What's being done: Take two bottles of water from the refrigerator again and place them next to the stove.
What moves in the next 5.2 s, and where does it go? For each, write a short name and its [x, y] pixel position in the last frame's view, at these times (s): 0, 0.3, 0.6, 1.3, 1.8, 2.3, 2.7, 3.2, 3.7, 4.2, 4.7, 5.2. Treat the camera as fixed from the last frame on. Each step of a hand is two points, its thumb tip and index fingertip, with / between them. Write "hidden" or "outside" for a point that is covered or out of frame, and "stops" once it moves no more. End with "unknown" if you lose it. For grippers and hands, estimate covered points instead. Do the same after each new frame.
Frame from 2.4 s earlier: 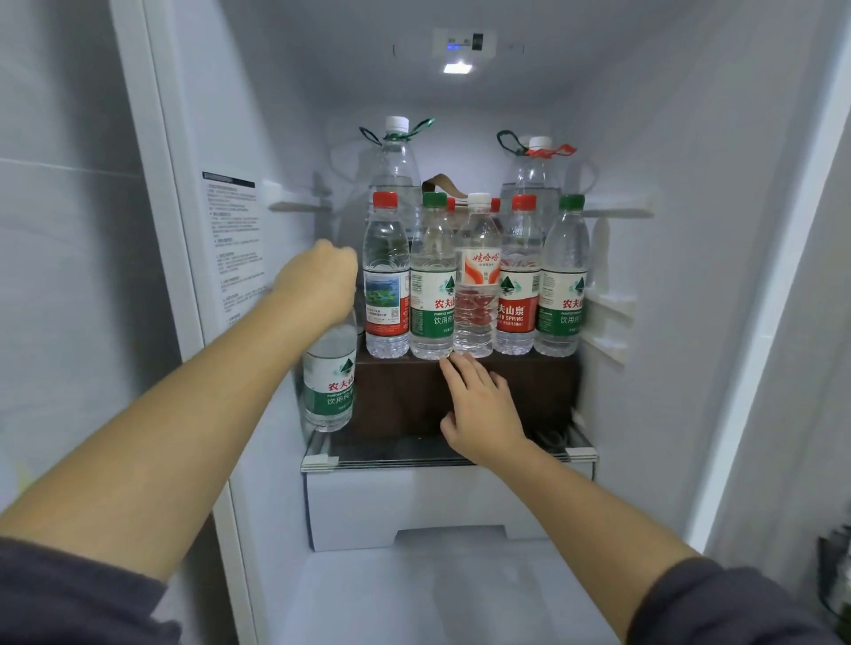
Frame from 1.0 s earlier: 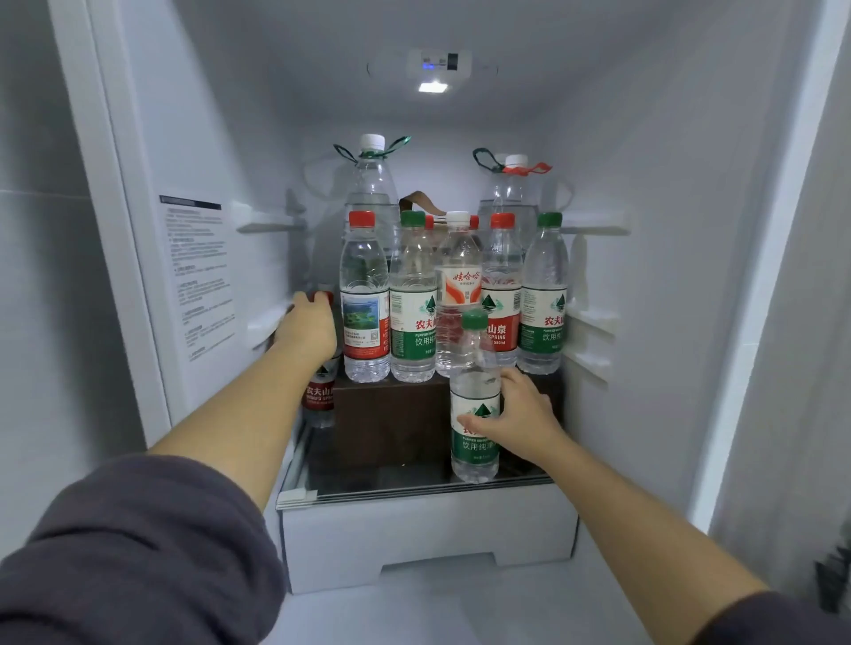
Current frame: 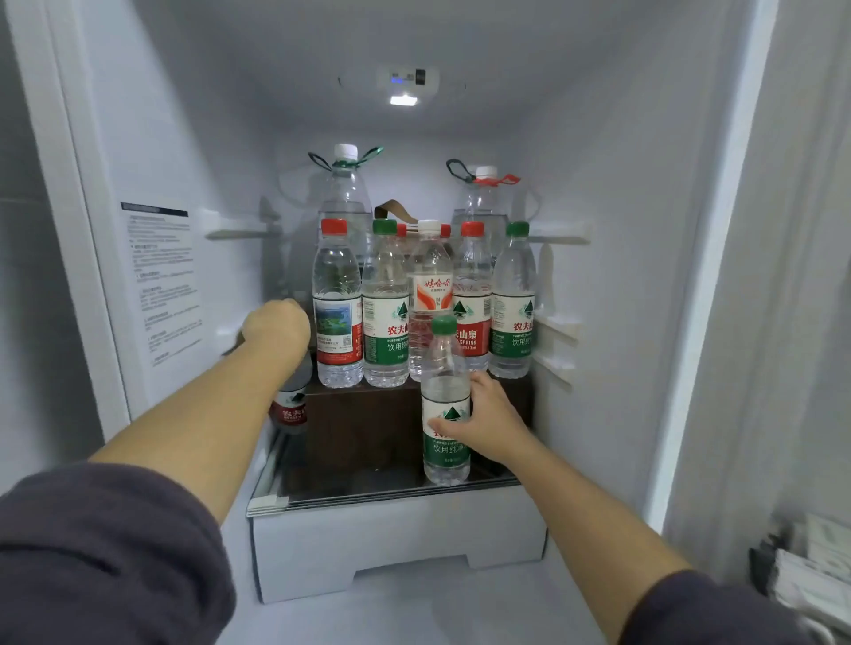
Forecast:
green-capped water bottle with green and white label: [445, 404] [446, 405] [444, 428] [462, 560] [456, 539] [455, 535] [458, 535] [528, 604] outside hidden hidden hidden
red-capped water bottle with red and white label: [291, 378] [282, 375] [335, 479] [373, 582] [376, 555] [377, 547] [378, 545] [412, 594] outside hidden hidden hidden
left hand: [280, 328]/[278, 313] [298, 274]/[281, 270] [357, 367]/[336, 366] [397, 496]/[380, 483] [395, 466]/[379, 459] [392, 571]/[352, 537] [408, 573]/[374, 542] [448, 632]/[405, 570] outside unknown
right hand: [427, 419]/[446, 386] [425, 426]/[446, 386] [428, 448]/[446, 417] [445, 589]/[463, 550] [438, 569]/[461, 524] [439, 576]/[468, 532] [427, 564]/[454, 523] [485, 640]/[517, 589] outside unknown

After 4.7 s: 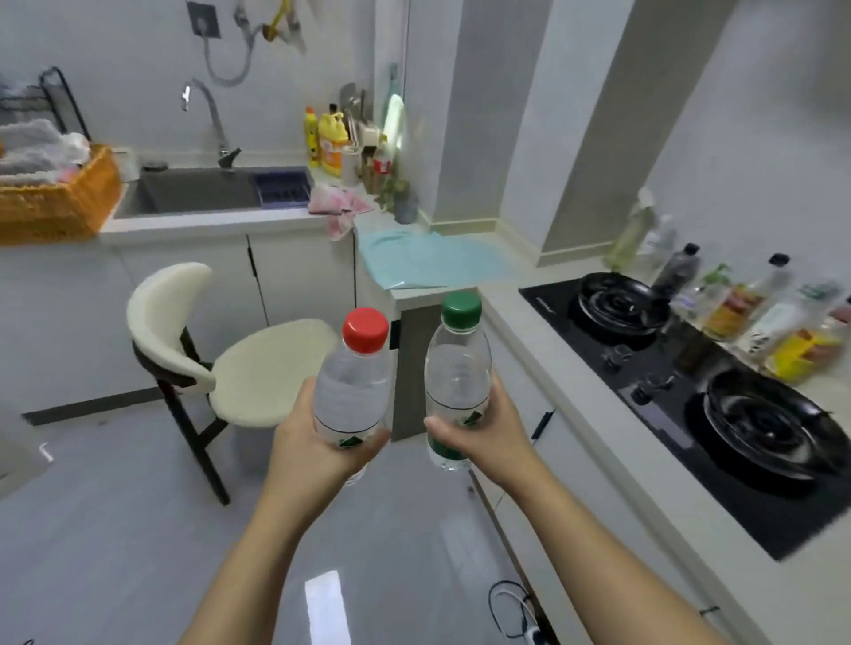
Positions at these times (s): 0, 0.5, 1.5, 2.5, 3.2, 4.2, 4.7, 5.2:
green-capped water bottle with green and white label: [457, 382] [769, 442] outside outside outside outside outside outside
red-capped water bottle with red and white label: [352, 395] [661, 416] outside outside outside outside stops
left hand: [390, 434]/[353, 387] [648, 461]/[645, 412] outside outside outside outside outside outside
right hand: [426, 424]/[447, 371] [695, 464]/[736, 420] outside outside outside outside outside outside

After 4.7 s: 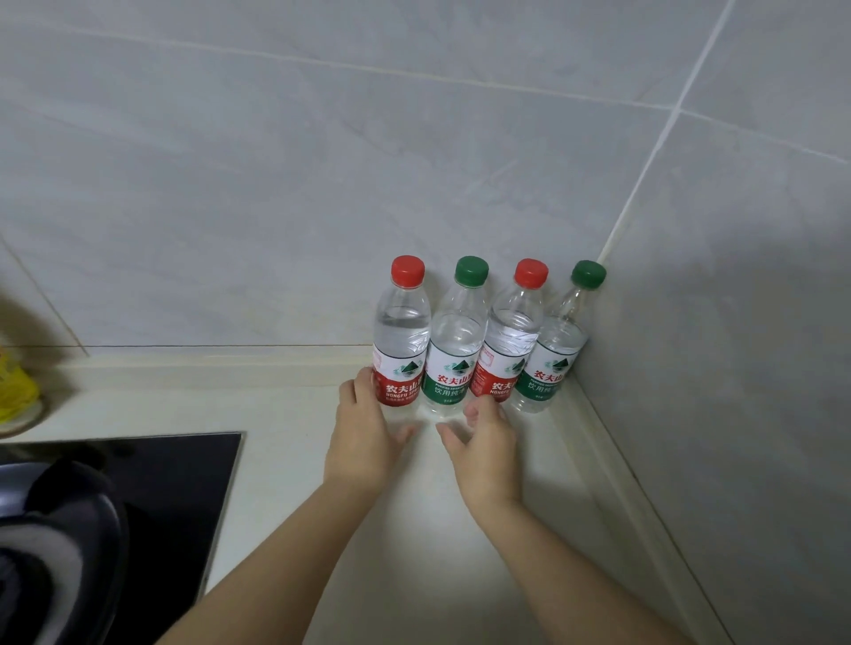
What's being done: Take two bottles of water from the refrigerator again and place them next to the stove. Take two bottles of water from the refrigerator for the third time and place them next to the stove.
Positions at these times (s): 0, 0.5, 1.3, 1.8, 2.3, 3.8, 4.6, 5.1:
left hand: [418, 420]/[376, 370] [392, 482]/[378, 412] [406, 427]/[378, 360] [387, 466]/[354, 399] outside/[194, 530] unknown
right hand: [441, 423]/[464, 414] [428, 476]/[444, 422] [476, 450]/[482, 400] [474, 480]/[478, 422] outside/[420, 512] unknown

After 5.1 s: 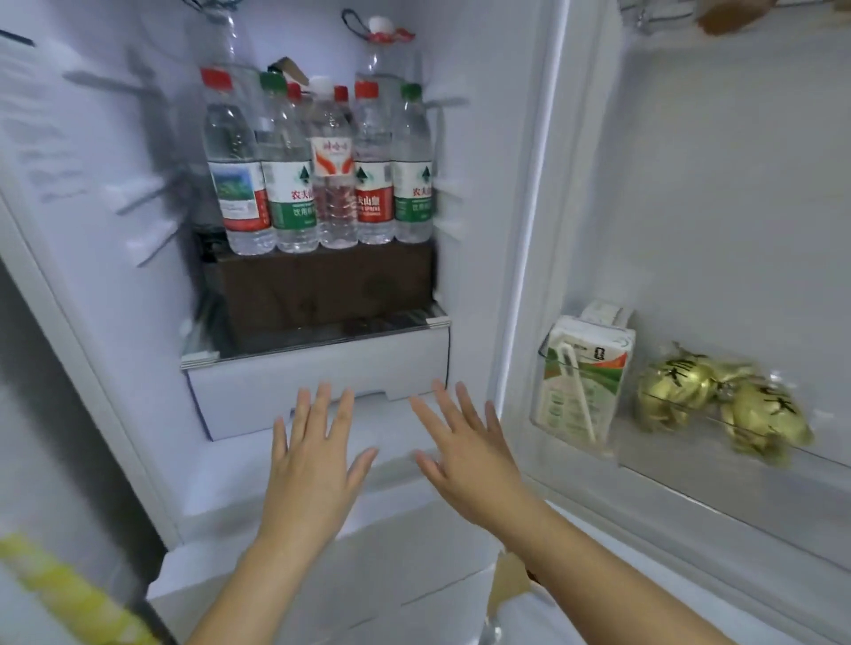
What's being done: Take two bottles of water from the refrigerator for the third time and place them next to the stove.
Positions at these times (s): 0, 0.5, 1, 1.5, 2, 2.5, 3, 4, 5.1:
white-capped small water bottle with dark green label: hidden [197, 216] hidden hidden hidden [199, 253] [210, 258] [293, 267] [410, 261]
left hand: [372, 441]/[342, 395] [309, 291]/[284, 245] [205, 205]/[188, 178] [248, 170]/[238, 184] [228, 175]/[208, 165] [192, 218]/[183, 199] [209, 172]/[200, 162] [257, 208]/[255, 205] [263, 94]/[230, 57]
right hand: [415, 443]/[414, 387] [339, 289]/[344, 243] [359, 294]/[354, 260] [363, 290]/[352, 261] [362, 291]/[352, 261] [358, 278]/[347, 249] [356, 280]/[350, 247] [273, 302]/[296, 273] [386, 286]/[418, 270]

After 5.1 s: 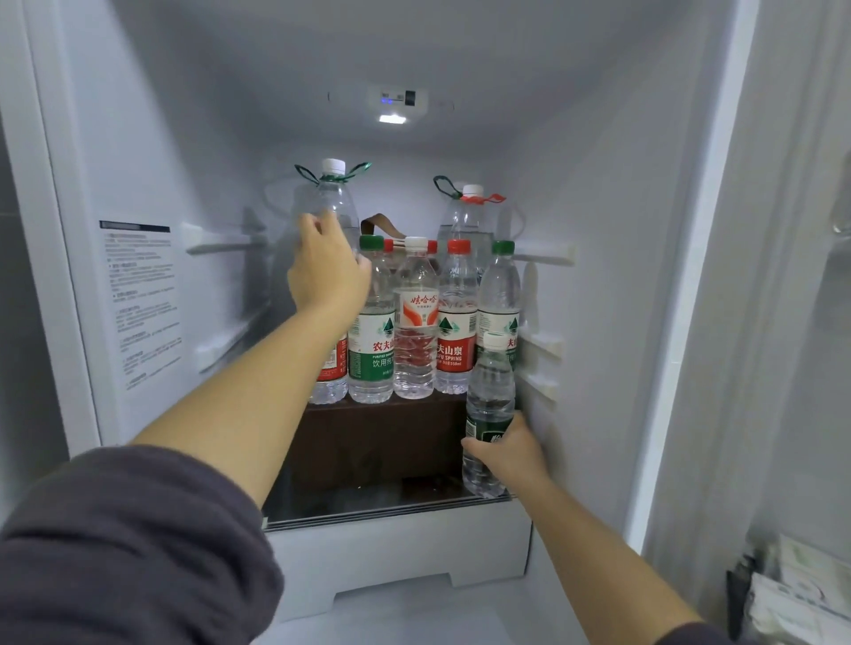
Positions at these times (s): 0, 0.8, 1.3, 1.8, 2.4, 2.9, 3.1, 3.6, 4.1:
white-capped small water bottle with dark green label: [489, 415] [488, 417] [490, 416] [484, 437] [454, 586] [457, 586] [457, 582] [457, 582] outside
red-capped water bottle with landscape picture label: [328, 326] [321, 322] [369, 401] [373, 454] [349, 590] [345, 597] [345, 596] [351, 583] [409, 638]
left hand: [358, 253]/[333, 222] [347, 324]/[307, 324] [397, 409]/[364, 389] [401, 475]/[367, 441] [376, 622]/[342, 581] [382, 643]/[328, 571] [382, 632]/[337, 587] [383, 644]/[354, 593] outside
right hand: [460, 440]/[494, 420] [461, 441]/[493, 420] [461, 441]/[495, 421] [445, 466]/[476, 440] [419, 638]/[446, 583] outside/[460, 557] [425, 636]/[454, 570] [419, 632]/[446, 574] outside

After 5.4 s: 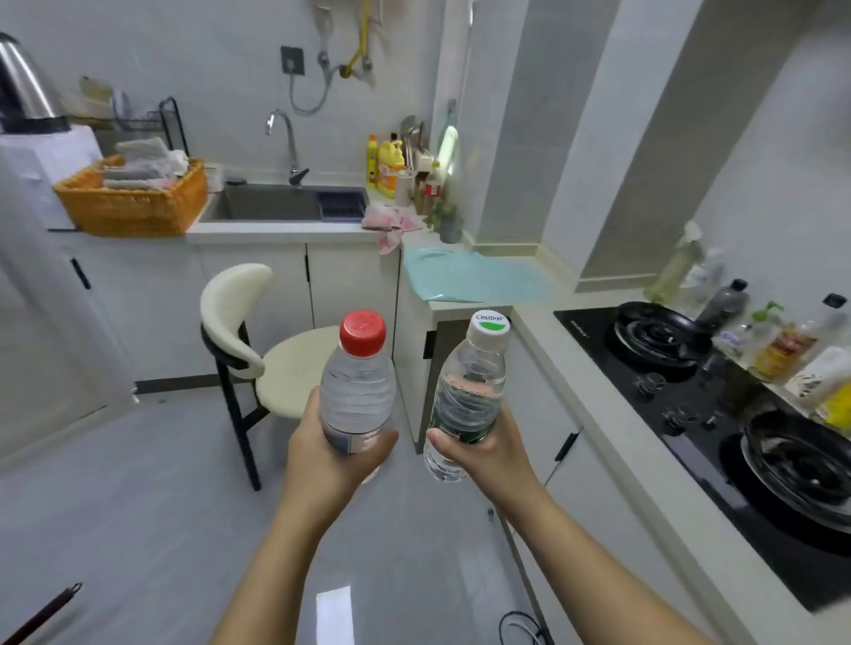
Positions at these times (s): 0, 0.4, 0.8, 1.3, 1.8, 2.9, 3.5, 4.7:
white-capped small water bottle with dark green label: [467, 396] [626, 382] outside outside outside outside outside outside
red-capped water bottle with landscape picture label: [358, 395] [526, 336] [738, 424] outside outside outside outside outside
left hand: [389, 439]/[360, 397] [545, 379]/[530, 336] [755, 480]/[738, 435] outside outside outside outside outside
right hand: [429, 430]/[449, 395] [579, 403]/[611, 376] [805, 509]/[845, 516] outside outside outside outside outside

